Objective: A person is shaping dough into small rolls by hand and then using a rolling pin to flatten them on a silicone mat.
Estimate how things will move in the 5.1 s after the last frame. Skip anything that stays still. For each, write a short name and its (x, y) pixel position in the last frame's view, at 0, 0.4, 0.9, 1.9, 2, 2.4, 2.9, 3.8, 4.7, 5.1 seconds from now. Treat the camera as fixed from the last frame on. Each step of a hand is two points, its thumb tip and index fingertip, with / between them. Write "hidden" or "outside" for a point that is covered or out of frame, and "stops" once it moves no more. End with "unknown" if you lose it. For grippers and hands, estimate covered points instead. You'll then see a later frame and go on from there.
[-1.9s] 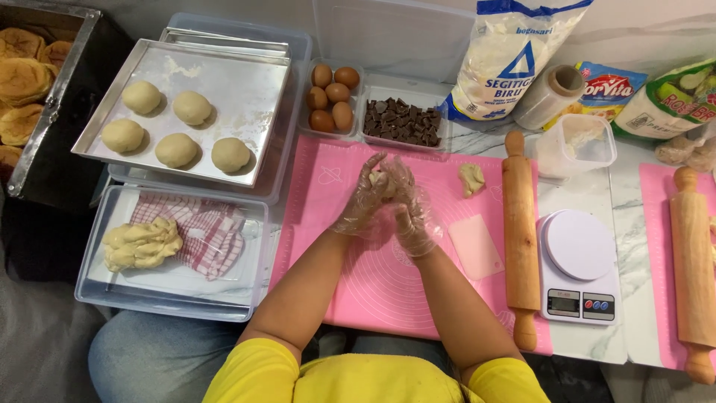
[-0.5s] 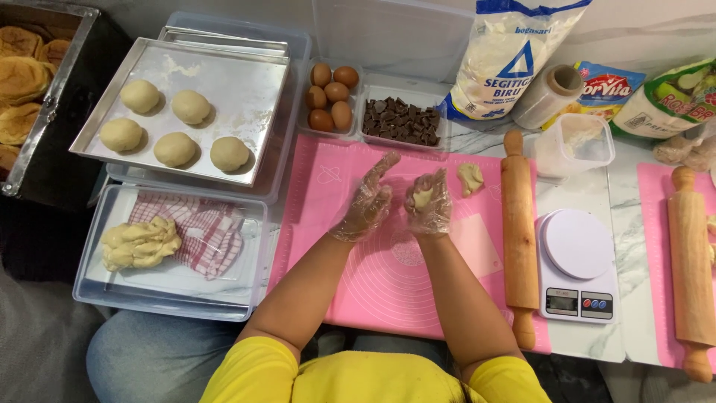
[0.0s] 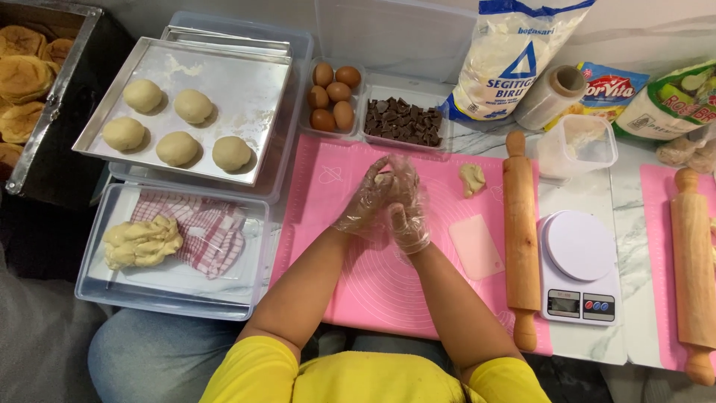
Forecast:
small ball of dough: (385, 179) (368, 181) (395, 188) (425, 199) (412, 186) (383, 186) (379, 192) (420, 195) (378, 183) (370, 182)
left hand: (397, 186)/(396, 158) (380, 175)/(376, 169) (396, 187)/(407, 147) (387, 182)/(396, 153) (392, 179)/(400, 156) (389, 173)/(387, 158) (384, 172)/(389, 177) (361, 172)/(393, 153) (375, 165)/(376, 155) (382, 164)/(380, 157)
right hand: (395, 208)/(394, 159) (431, 183)/(433, 161) (411, 183)/(413, 169) (451, 178)/(441, 189) (420, 187)/(434, 177) (419, 182)/(427, 160) (426, 175)/(423, 162) (441, 172)/(425, 185) (428, 196)/(432, 157) (432, 180)/(429, 160)

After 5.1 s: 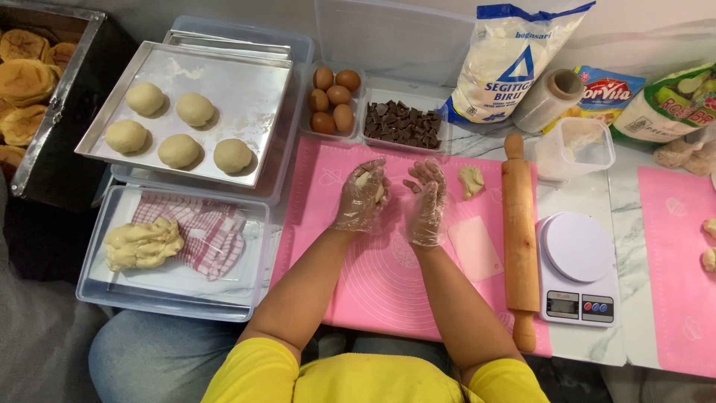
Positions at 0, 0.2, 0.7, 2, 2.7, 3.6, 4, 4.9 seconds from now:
small ball of dough: (370, 185) (378, 183) (416, 199) (380, 198) (430, 197) (378, 185) (399, 193) (418, 186)
left hand: (382, 167)/(381, 160) (395, 185)/(388, 157) (395, 200)/(392, 154) (395, 182)/(392, 184) (373, 168)/(383, 165) (394, 182)/(383, 158) (413, 213)/(404, 164) (402, 195)/(403, 163)
right hand: (432, 182)/(428, 163) (426, 181)/(422, 162) (430, 177)/(415, 189) (434, 182)/(432, 167) (454, 171)/(434, 186) (435, 179)/(436, 160) (410, 177)/(403, 165) (451, 187)/(415, 184)

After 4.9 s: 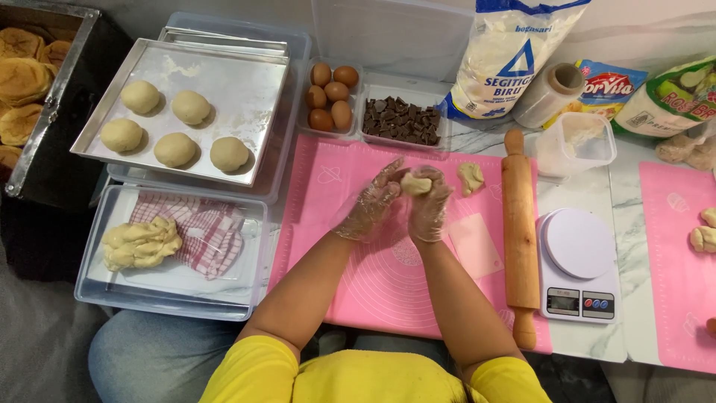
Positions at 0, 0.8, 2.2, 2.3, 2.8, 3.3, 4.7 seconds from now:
small ball of dough: (416, 184) (370, 191) (381, 181) (376, 181) (372, 183) (391, 184) (377, 179)
left hand: (400, 193)/(402, 160) (358, 160)/(374, 170) (389, 179)/(386, 162) (387, 177)/(382, 165) (378, 170)/(378, 160) (399, 190)/(405, 170) (389, 181)/(383, 155)
right hand: (449, 184)/(414, 182) (417, 175)/(414, 164) (386, 183)/(418, 151) (399, 180)/(435, 153) (411, 183)/(444, 156) (409, 182)/(406, 160) (432, 183)/(438, 156)

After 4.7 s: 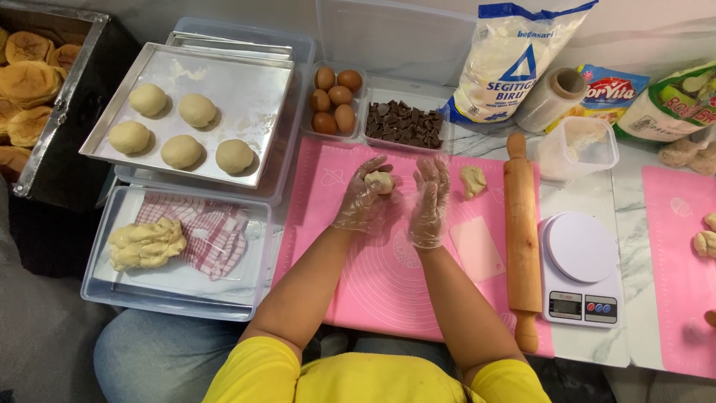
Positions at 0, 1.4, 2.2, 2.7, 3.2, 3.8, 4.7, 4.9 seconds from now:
small ball of dough: (379, 181) (392, 190) (429, 206) (385, 203) (412, 214) hidden hidden hidden
left hand: (392, 183)/(385, 158) (397, 178)/(411, 168) (348, 162)/(403, 159) (356, 162)/(401, 163) (343, 157)/(384, 148) (331, 157)/(352, 149) (351, 151)/(358, 152) (352, 154)/(359, 155)
right hand: (434, 185)/(440, 158) (402, 200)/(395, 164) (407, 199)/(409, 191) (371, 200)/(402, 164) (434, 200)/(405, 215) (371, 201)/(375, 178) (354, 252)/(367, 220) (356, 282)/(367, 245)

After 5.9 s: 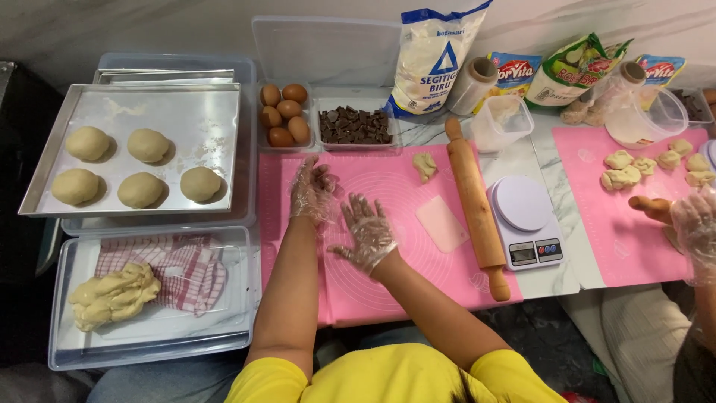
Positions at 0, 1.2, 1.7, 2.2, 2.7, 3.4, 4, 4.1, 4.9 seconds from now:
right hand: (325, 250)/(344, 203) (427, 215)/(442, 169) (369, 206)/(376, 180) (372, 275)/(363, 251) (408, 201)/(407, 182) (366, 232)/(373, 203) (372, 233)/(386, 197) (360, 218)/(381, 182) (336, 231)/(350, 191)

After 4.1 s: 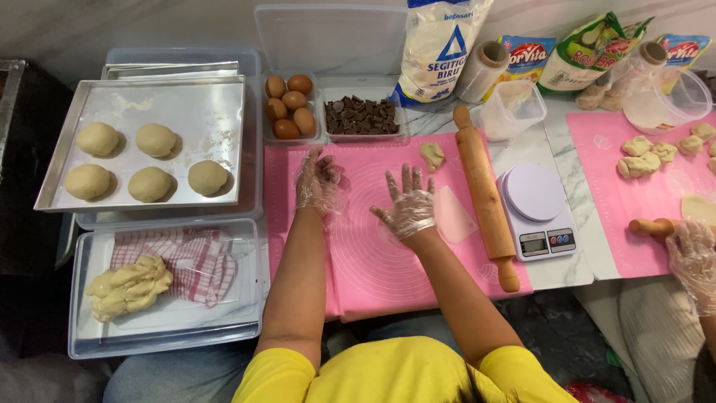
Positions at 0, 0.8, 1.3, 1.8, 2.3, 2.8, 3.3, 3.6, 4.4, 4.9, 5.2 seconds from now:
wooden rolling pin: (484, 195) (484, 195) (484, 195) (484, 195) (484, 195) (484, 195) (484, 195) (481, 189) (450, 184) (389, 205) (393, 204)
left hand: (316, 152)/(321, 149) (315, 152)/(321, 149) (318, 151)/(322, 149) (366, 156)/(363, 144) (439, 318)/(443, 282) (427, 338)/(428, 338) (418, 339)/(411, 343) (377, 283)/(374, 264) (379, 281)/(376, 268) (384, 217)/(382, 203) (404, 184)/(386, 181)
right hand: (364, 212)/(384, 175) (339, 225)/(354, 184) (372, 207)/(392, 172) (521, 224)/(517, 182) (493, 269)/(474, 213) (466, 262)/(455, 216) (469, 232)/(475, 191) (469, 221)/(489, 195) (461, 244)/(482, 202) (421, 247)/(420, 204) (424, 245)/(420, 203)

